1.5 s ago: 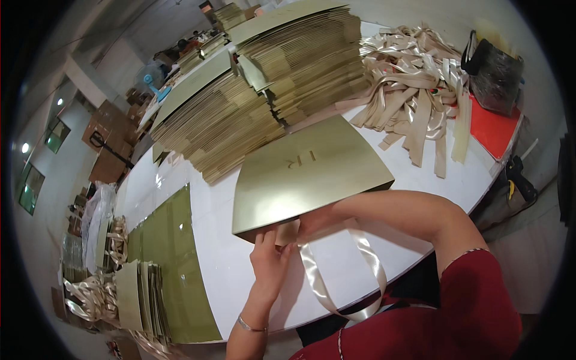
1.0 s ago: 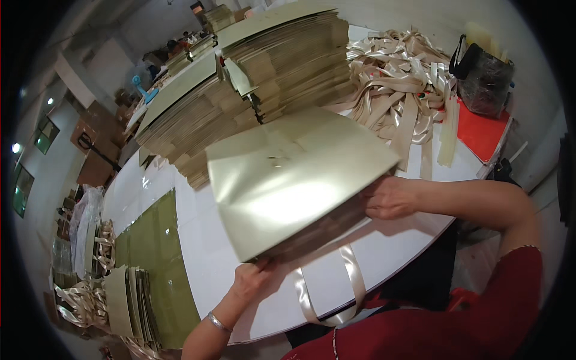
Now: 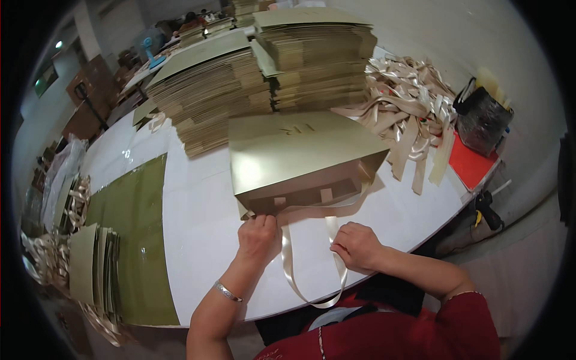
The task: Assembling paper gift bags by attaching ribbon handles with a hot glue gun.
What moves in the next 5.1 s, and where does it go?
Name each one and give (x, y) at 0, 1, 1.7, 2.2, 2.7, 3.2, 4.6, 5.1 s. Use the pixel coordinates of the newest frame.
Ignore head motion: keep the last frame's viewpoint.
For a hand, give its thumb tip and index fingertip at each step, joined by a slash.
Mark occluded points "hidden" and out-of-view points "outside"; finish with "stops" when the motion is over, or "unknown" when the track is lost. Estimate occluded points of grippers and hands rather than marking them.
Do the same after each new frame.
gold paper gift bag: (304, 162) (278, 168) (284, 171) (283, 171) (285, 167) (280, 167) (289, 169) (291, 170)
champagne satin ribbon: (321, 304) (339, 303) stops
black and yellow hot glue gun: (486, 210) (486, 210) (435, 212) (381, 215) (376, 209) (334, 230) (380, 199) (488, 208)
left hand: (272, 224)/(271, 228) (260, 239)/(267, 230) (278, 242)/(280, 236) (281, 242)/(283, 236) (279, 244)/(281, 238) (279, 250)/(278, 247) (278, 243)/(278, 249) (269, 241)/(271, 243)
right hand: (332, 250)/(336, 246) (465, 188)/(474, 184) (424, 254)/(414, 228) (377, 262)/(371, 244) (382, 251)/(371, 233) (350, 271)/(339, 256) (384, 242)/(376, 221) (480, 211)/(479, 212)

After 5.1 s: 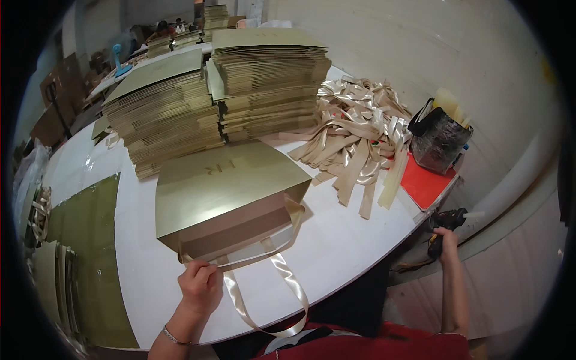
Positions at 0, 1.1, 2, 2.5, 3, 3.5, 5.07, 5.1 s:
gold paper gift bag: (232, 198) (226, 206) (225, 201) (232, 199) (245, 238) (234, 223) (219, 227) (219, 227)
left hand: (213, 268)/(214, 270) (223, 270)/(215, 255) (244, 267)/(238, 247) (297, 321)/(299, 314) (259, 321)/(255, 304) (187, 291)/(184, 276) (284, 300)/(281, 285) (274, 300)/(271, 291)
right hand: (437, 228)/(435, 230) (279, 249)/(285, 246) (216, 188)/(212, 161) (216, 211)/(213, 217) (276, 281)/(268, 269) (315, 254)/(308, 241) (342, 238)/(340, 223) (354, 217)/(352, 208)

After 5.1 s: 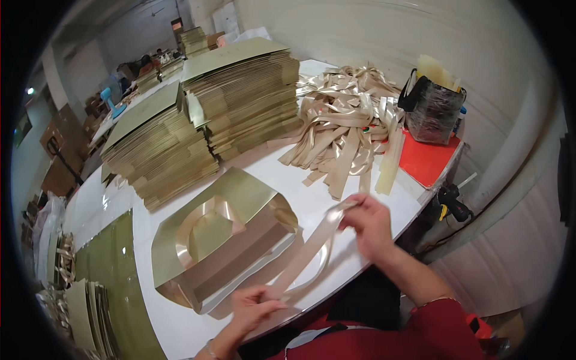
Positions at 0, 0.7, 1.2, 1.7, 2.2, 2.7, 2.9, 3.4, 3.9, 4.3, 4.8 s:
gold paper gift bag: (225, 241) (225, 241) (225, 241) (234, 227) (235, 215) (239, 212) (238, 214) (225, 216) (214, 228) (221, 220) (220, 219)
champagne satin ribbon: (317, 243) (257, 297) (289, 340) (302, 327) (299, 323) (300, 324) (303, 326) (267, 304) (280, 257) (286, 330) (287, 339)
left hand: (282, 301)/(279, 293) (153, 338)/(157, 333) (163, 335)/(168, 333) (260, 237)/(260, 240) (260, 223)/(260, 226) (264, 221)/(263, 226) (267, 223)/(267, 231) (262, 244)/(250, 240) (242, 302)/(232, 280) (210, 281)/(212, 276) (215, 281)/(221, 282)
right hand: (346, 211)/(344, 202) (322, 246)/(321, 231) (307, 246)/(300, 252) (286, 250)/(285, 259) (274, 234)/(276, 240) (274, 229)/(274, 243) (274, 235)/(275, 248) (273, 252)/(276, 255) (261, 296)/(253, 289) (221, 266)/(224, 263) (218, 267)/(228, 260)

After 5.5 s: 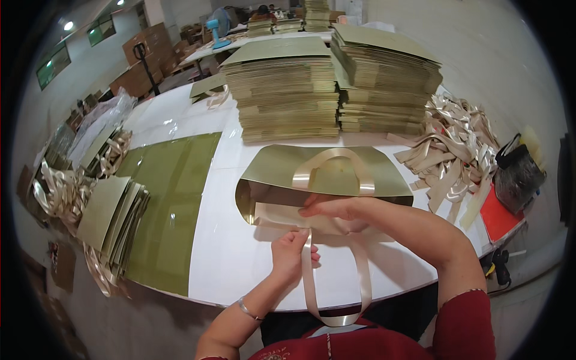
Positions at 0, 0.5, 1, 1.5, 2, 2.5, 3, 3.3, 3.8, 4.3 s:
gold paper gift bag: (322, 187) (333, 188) (353, 192) (355, 183) (354, 184) (353, 185) (345, 184) (348, 186) (350, 187) (353, 191)
black and yellow hot glue gun: (500, 267) (500, 267) (500, 267) (500, 267) (500, 267) (500, 267) (491, 268) (490, 266) (423, 258) (420, 253)
champagne satin ribbon: (340, 320) (337, 315) (342, 314) (378, 307) (378, 307) (378, 312) stops
left hand: (305, 231)/(308, 239) (305, 247)/(301, 249) (294, 256)/(303, 247) (315, 240)/(319, 236) (313, 237)/(317, 233) (313, 238)/(318, 234) (368, 225)/(365, 214) (375, 223)/(371, 220) (375, 225)/(374, 227) (311, 255)/(315, 250)
right hand: (298, 217)/(303, 209) (292, 229)/(286, 222) (396, 245)/(396, 242) (398, 257)/(393, 247) (383, 261)/(389, 256) (409, 256)/(409, 249) (488, 270)/(484, 270) (469, 281)/(473, 264) (405, 289)/(405, 275) (407, 291)/(404, 274)

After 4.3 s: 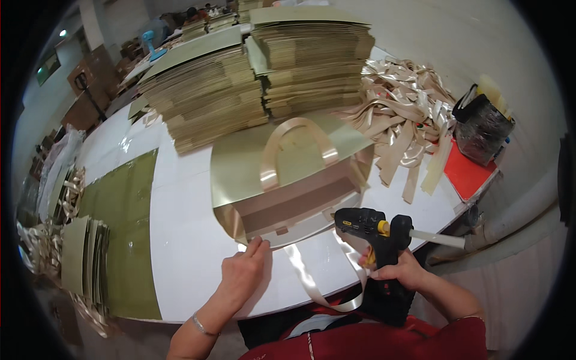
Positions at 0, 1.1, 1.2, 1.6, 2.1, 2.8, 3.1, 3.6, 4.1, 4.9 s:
gold paper gift bag: (290, 180) (294, 176) (295, 175) (295, 177) (291, 182) (289, 164) (278, 169) (271, 175) (283, 183) (84, 235)
black and yellow hot glue gun: (378, 234) (312, 234) (311, 231) (377, 211) (481, 223) stops
left hand: (261, 255)/(264, 249) (276, 261)/(277, 254) (277, 260)/(278, 253) (275, 261)/(276, 255) (268, 257)/(272, 254) (270, 212)/(268, 212) (288, 233)/(278, 218) (289, 242)/(281, 233) (181, 237)/(204, 233) (105, 291)/(100, 284)
right hand: (373, 276)/(367, 257) (326, 272)/(310, 258) (321, 269)/(310, 256) (371, 249)/(373, 238) (464, 231)/(468, 229) (355, 221)/(353, 215) (329, 216)/(329, 200) (302, 238)/(305, 234) (383, 173)/(372, 174) (191, 133)/(180, 124)

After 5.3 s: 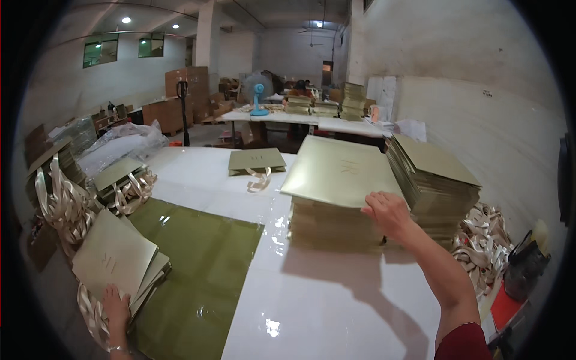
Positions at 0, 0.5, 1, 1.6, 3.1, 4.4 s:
gold paper gift bag: (342, 173) (331, 321) (360, 323) (376, 317) (388, 304) (393, 302)
left hand: (116, 294)/(103, 281) (328, 348)/(320, 326) (334, 336)/(328, 325) (363, 342)/(352, 341) (373, 359)/(385, 347) outside/(429, 359)
right hand: (363, 210)/(372, 206) outside outside/(377, 345) (401, 339)/(402, 331) outside outside/(434, 336)

